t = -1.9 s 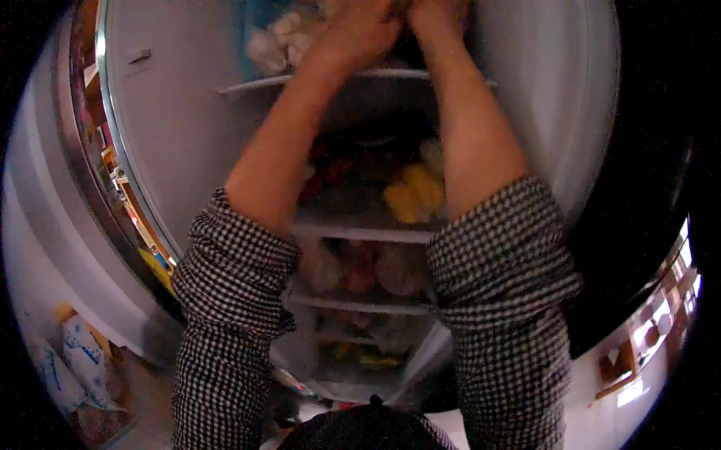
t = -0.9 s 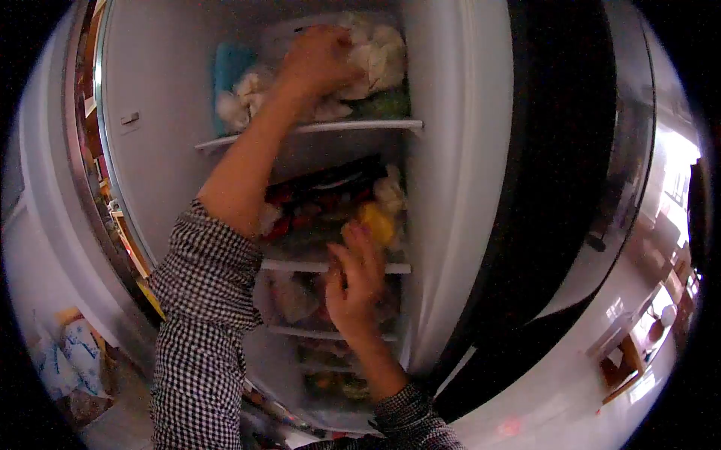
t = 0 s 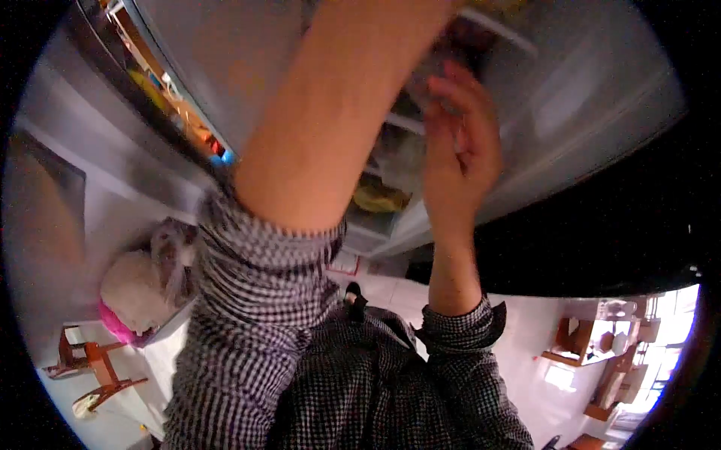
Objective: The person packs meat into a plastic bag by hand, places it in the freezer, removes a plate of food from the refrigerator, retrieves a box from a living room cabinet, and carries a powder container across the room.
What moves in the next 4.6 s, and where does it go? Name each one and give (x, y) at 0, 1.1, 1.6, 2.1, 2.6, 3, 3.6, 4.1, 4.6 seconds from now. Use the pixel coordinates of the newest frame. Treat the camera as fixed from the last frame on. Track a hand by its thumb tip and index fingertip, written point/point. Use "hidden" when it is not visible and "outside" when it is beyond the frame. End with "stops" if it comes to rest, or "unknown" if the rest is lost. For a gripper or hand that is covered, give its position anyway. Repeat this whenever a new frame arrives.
red and blue frozen food packet: (345, 263) (345, 263) (339, 258) (334, 278) (331, 309) (294, 352) outside outside hidden

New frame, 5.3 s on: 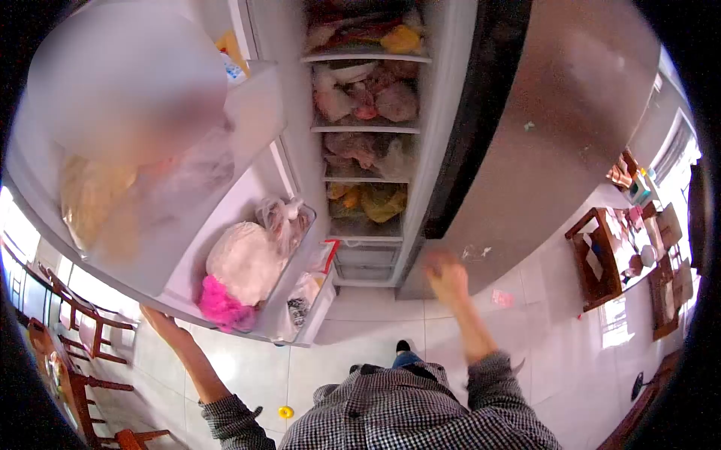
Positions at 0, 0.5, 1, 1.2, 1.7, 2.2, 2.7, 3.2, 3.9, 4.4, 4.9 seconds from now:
steel freezer door with shelves: (152, 169) (155, 201) (308, 109) (321, 92) (320, 70) (321, 79) stops
steel refrigerator door with shelves: (558, 124) (546, 137) (620, 237) (641, 246) (623, 249) (613, 248) (617, 240) (618, 245) (611, 244) (605, 254) (609, 242)
blue-rimmed plate of food: hidden hidden (433, 190) (433, 190) (433, 190) (433, 190) (433, 190) (433, 190) (420, 194) (433, 192) (445, 258)
left hand: (144, 300)/(145, 289) (231, 337)/(198, 328) (409, 251)/(383, 228) (430, 202)/(418, 175) (422, 159)/(417, 134) (440, 251)/(448, 237) (410, 286)/(412, 273) (417, 288)/(418, 276) (417, 203)/(415, 206) (428, 212)/(419, 208) (420, 286)/(419, 278)
right hand: (427, 267)/(431, 255) (443, 217)/(445, 209) (531, 345)/(534, 341) (564, 374)/(568, 365) (604, 352)/(605, 347) (608, 340)/(607, 340) (606, 344)/(605, 343) (601, 354)/(601, 353) (602, 315)/(602, 318) (600, 312)/(600, 315) (599, 339)/(600, 338)

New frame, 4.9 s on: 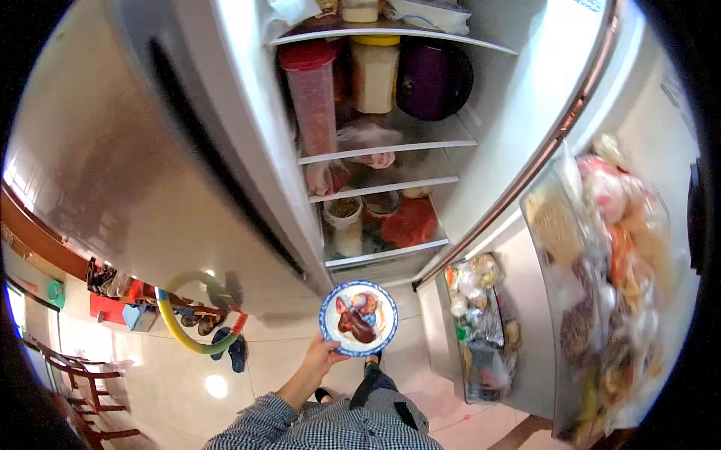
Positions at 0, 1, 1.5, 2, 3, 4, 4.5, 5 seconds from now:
steel refrigerator door with shelves: (597, 270) hidden hidden hidden hidden outside hidden (633, 325)
blue-rimmed plate of food: (358, 318) (253, 436) outside outside (211, 443) (228, 429) (255, 430) (335, 376)
left hand: (338, 344)/(338, 331) (239, 436)/(237, 412) outside/(209, 433) outside (222, 437)/(218, 420) (229, 428)/(229, 412) (243, 426)/(243, 412) (313, 376)/(314, 362)
right hand: (571, 392)/(575, 383) outside (360, 448)/(373, 432) (228, 389)/(224, 389) (379, 307)/(379, 293) (348, 288)/(353, 281) (355, 327)/(358, 315) (491, 417)/(489, 411)

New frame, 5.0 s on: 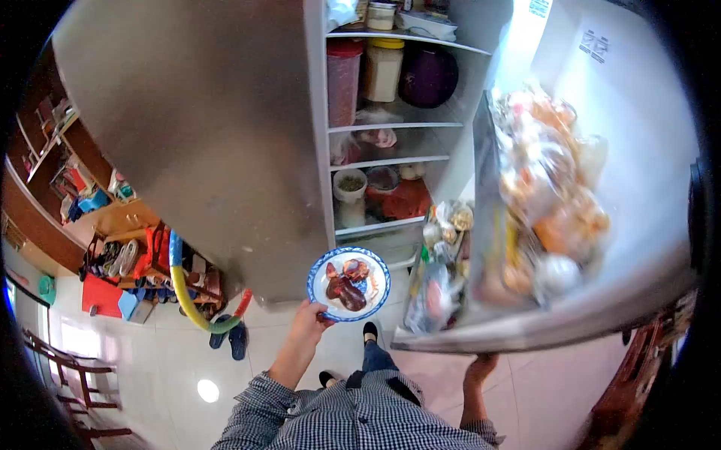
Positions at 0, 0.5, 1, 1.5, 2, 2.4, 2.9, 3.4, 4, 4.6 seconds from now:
steel refrigerator door with shelves: (580, 191) (580, 222) (579, 245) (565, 201) outside hidden hidden hidden hidden hidden
blue-rimmed plate of food: (348, 283) (356, 187) (350, 176) (357, 181) hidden hidden hidden hidden hidden hidden
left hand: (323, 307)/(324, 296) (345, 211)/(342, 212) (346, 194)/(346, 196) (270, 350)/(274, 351) (201, 427)/(205, 423) (146, 434)/(150, 432) outside (65, 363)/(68, 363) (33, 322)/(35, 321) unknown
right hand: (493, 347)/(490, 342) (548, 331)/(547, 330) (549, 320)/(548, 320) (528, 353)/(527, 348) (332, 332)/(332, 323) (153, 339)/(154, 333) (73, 358)/(74, 356) (64, 305)/(66, 303) (28, 282)/(31, 282) (24, 274)/(27, 274)

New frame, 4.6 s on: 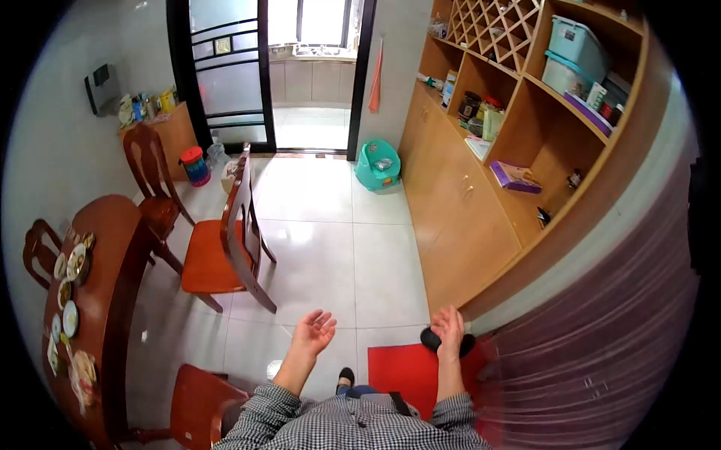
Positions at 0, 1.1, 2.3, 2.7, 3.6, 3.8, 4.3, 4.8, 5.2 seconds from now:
light green open carton: (492, 124) (492, 124) (504, 116) (501, 118) (500, 131) (508, 135) stops
white rectangular plastic lid: (478, 147) (478, 147) (478, 147) (478, 147) (488, 105) (481, 93) (479, 106) (489, 129) (484, 124)
left hand: (313, 315)/(319, 314) (321, 128)/(324, 130) (398, 118)/(400, 121) (457, 135)/(468, 130) (476, 105)/(479, 107) (466, 97)/(469, 98) (459, 107)/(463, 106) (471, 134)/(481, 131) (454, 154)/(461, 152)
right hand: (455, 310)/(450, 307) (329, 58)/(330, 57) (494, 121)/(504, 125) (491, 124)/(501, 125) (491, 137)/(498, 141) (501, 139)/(509, 148) (485, 147)/(493, 150) (464, 159)/(468, 160) (424, 191)/(426, 195)

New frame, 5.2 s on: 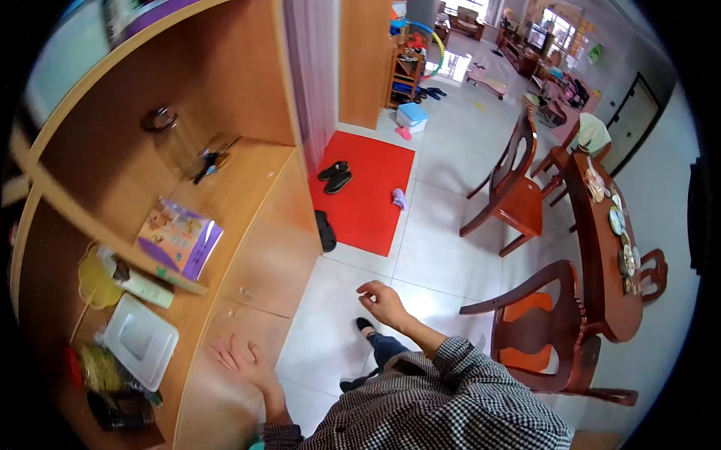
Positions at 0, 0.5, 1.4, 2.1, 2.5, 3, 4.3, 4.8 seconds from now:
plastic storage box with blue lid and handle: (411, 117) (411, 117) (411, 117) (411, 117) (411, 117) (411, 116) (399, 82) (392, 123)
left hand: (251, 344)/(236, 336) (363, 224)/(355, 213) (423, 93)/(420, 95) (414, 89)/(413, 92) (406, 108)/(404, 115) (405, 112)/(403, 118) (414, 100)/(411, 109) (416, 138)/(404, 131)
right hand: (362, 298)/(361, 292) (430, 210)/(429, 209) (451, 104)/(451, 106) (434, 90)/(434, 93) (428, 109)/(428, 110) (429, 117)/(429, 118) (406, 76)/(406, 78) (410, 97)/(407, 102)

